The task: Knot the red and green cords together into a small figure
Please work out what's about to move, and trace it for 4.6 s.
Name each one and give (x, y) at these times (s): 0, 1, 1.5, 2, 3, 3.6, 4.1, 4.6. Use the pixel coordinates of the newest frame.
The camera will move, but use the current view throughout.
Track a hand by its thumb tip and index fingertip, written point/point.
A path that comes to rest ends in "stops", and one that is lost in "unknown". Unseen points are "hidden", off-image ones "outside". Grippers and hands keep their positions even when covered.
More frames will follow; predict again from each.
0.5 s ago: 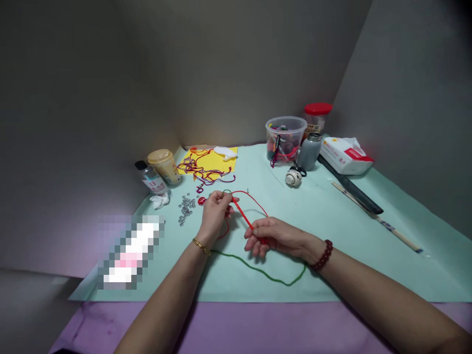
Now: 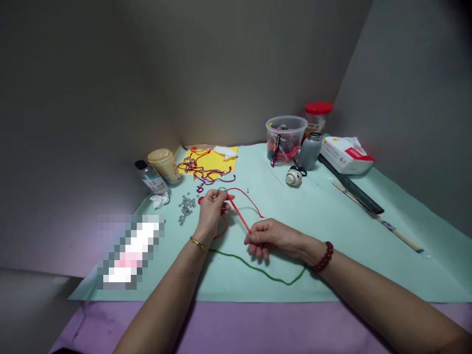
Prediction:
red cord tied to a small ring: (233, 203) (229, 200) (228, 200) (233, 204) (262, 210) (263, 210) (271, 200) (268, 202)
green cord: (262, 271) (262, 271) (262, 271) (262, 271) (262, 271) (262, 271) (274, 277) (258, 217)
left hand: (231, 191)/(224, 197) (227, 189)/(221, 192) (224, 189)/(219, 193) (233, 192)/(227, 195) (258, 207)/(254, 213) (258, 205)/(257, 211) (267, 272)/(267, 269) (233, 194)/(227, 199)
right hand: (247, 238)/(248, 244) (250, 240)/(253, 240) (254, 236)/(257, 235) (264, 251)/(264, 250) (256, 216)/(258, 219) (258, 216)/(262, 222) (269, 203)/(270, 206) (262, 207)/(264, 211)

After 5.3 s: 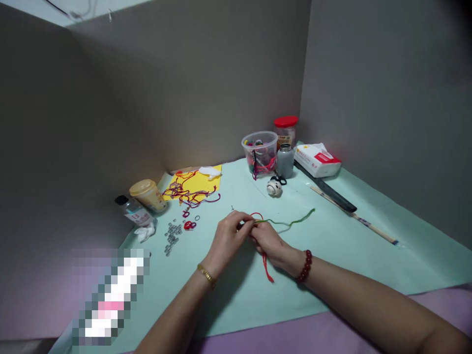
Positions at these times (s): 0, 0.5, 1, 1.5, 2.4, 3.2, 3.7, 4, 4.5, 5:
red cord tied to a small ring: (257, 221) (250, 224) (233, 218) stops
green cord: (260, 221) (249, 226) (235, 208) (238, 211) (237, 215) stops
left hand: (253, 222)/(257, 224) (241, 229)/(237, 224) (230, 207)/(227, 216) (231, 211)/(228, 219) (224, 234)/(221, 238) (199, 227)/(205, 225) (198, 226)/(202, 224) (198, 226)/(198, 228) (194, 225)/(194, 227) (194, 227)/(195, 227)
right hand: (245, 229)/(250, 233) (244, 231)/(250, 235) (230, 216)/(229, 216) (234, 230)/(231, 232) (258, 221)/(258, 222) (266, 209)/(266, 212) (272, 209)/(274, 213) (275, 206)/(275, 209) stops

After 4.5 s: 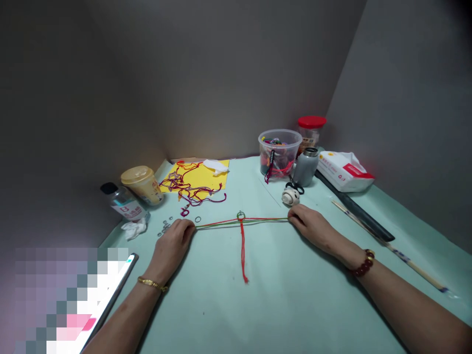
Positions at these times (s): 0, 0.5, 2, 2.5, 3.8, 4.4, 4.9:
pile of small silver beads: (165, 226) (165, 226) (169, 236) (170, 234) hidden hidden hidden
bunch of small red rings: (187, 228) (187, 228) (187, 228) (187, 228) (183, 220) (189, 225) (188, 209)
left hand: (194, 228)/(193, 231) (193, 231)/(194, 230) (159, 242)/(155, 239) (170, 247)/(165, 248) (182, 219)/(183, 220) (188, 228)/(192, 228) (193, 211)/(189, 211)

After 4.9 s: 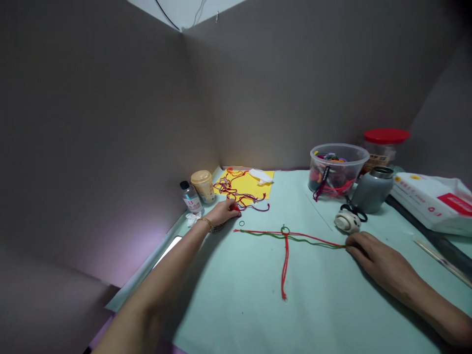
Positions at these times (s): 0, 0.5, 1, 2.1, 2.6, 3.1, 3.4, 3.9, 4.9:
green cord: (291, 238) (290, 236) (289, 236) (281, 234) (291, 234) (293, 234) (293, 232) (290, 233) (289, 234)
left hand: (240, 211)/(236, 210) (230, 215)/(227, 214) (235, 215)/(234, 213) (248, 204)/(250, 207) (255, 230)/(254, 230) (255, 229)/(253, 230) (255, 223)/(251, 227) (242, 221)/(237, 226) (276, 228)/(276, 229)
right hand: (347, 247)/(346, 248) (348, 248)/(347, 250) (350, 244)/(347, 247) (285, 232)/(283, 234) (303, 217)/(301, 221) (372, 219)/(372, 224) (372, 256)/(376, 255) (357, 243)/(364, 247) (295, 235)/(293, 234)

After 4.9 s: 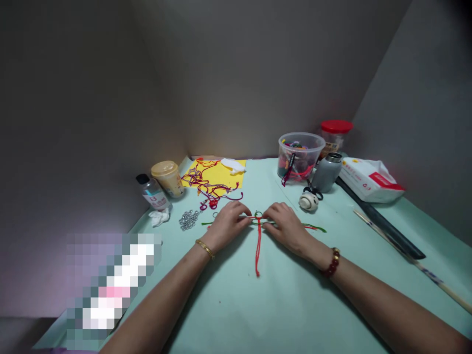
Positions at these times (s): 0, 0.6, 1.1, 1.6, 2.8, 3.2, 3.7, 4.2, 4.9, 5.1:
left hand: (249, 219)/(249, 219) (253, 218)/(254, 220) (255, 218)/(255, 220) (240, 213)/(242, 215) (216, 219)/(214, 222) (203, 209)/(204, 212) (205, 210)/(206, 213) (212, 224)/(212, 226) (219, 218)/(221, 222) (248, 219)/(248, 218)
right hand: (266, 222)/(265, 222) (262, 216)/(263, 219) (262, 217)/(263, 220) (272, 210)/(269, 214) (317, 221)/(316, 225) (263, 222)/(260, 227) (259, 227)/(256, 220) (257, 232)/(256, 223) stops

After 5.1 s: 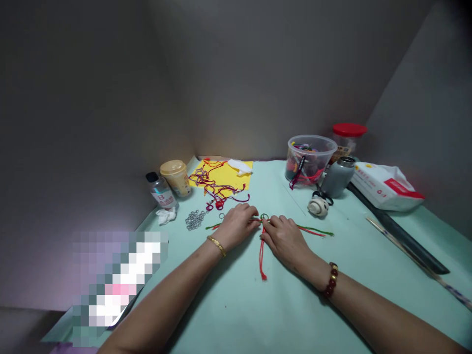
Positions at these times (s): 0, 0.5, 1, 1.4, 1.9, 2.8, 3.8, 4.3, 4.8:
left hand: (255, 220)/(255, 220) (259, 219)/(258, 222) (262, 262)/(259, 268) (266, 264)/(266, 272) (268, 280)/(266, 285) (233, 216)/(232, 222) (250, 218)/(252, 221) (266, 237)/(267, 238) (268, 239)/(266, 238)
right hand: (263, 233)/(263, 226) (285, 219)/(280, 218) (276, 249)/(276, 258) (269, 246)/(273, 253) (271, 256)/(274, 264) (269, 258)/(271, 265) (269, 255)/(271, 263) (270, 259)/(272, 257) (275, 257)/(275, 254)

